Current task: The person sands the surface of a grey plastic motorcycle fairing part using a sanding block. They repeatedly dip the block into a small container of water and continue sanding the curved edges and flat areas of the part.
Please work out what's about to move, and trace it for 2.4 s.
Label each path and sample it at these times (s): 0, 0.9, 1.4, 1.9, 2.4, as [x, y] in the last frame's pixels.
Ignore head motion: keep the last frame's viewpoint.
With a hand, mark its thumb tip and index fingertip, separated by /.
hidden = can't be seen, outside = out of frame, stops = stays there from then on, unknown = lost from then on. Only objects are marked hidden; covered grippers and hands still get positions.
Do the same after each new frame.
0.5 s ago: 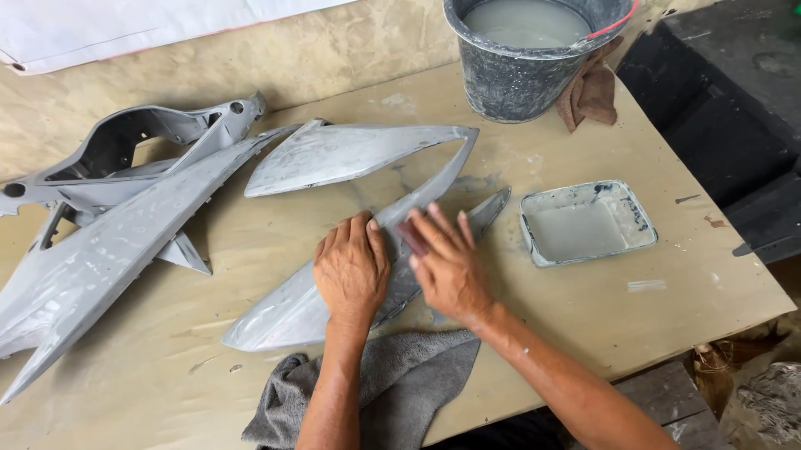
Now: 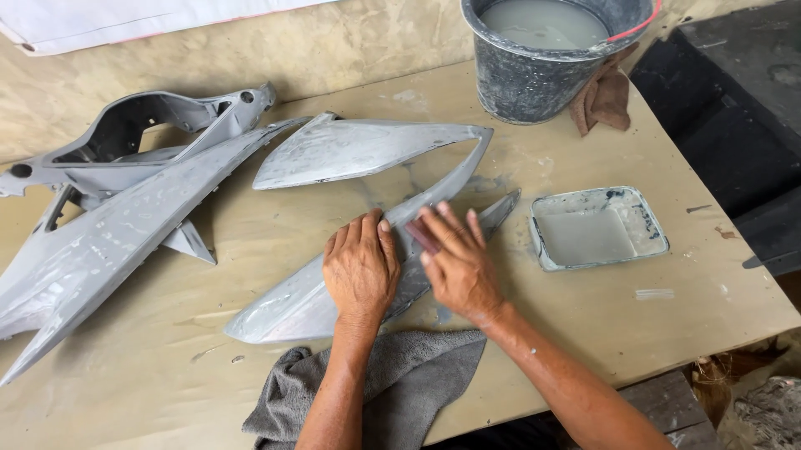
dark red sanding block: [423, 236] [455, 197] [450, 206] [427, 233] [444, 209]
right hand: [426, 251]/[420, 232] [451, 216]/[451, 188] [449, 224]/[445, 209] [425, 249]/[417, 224] [445, 226]/[439, 207]

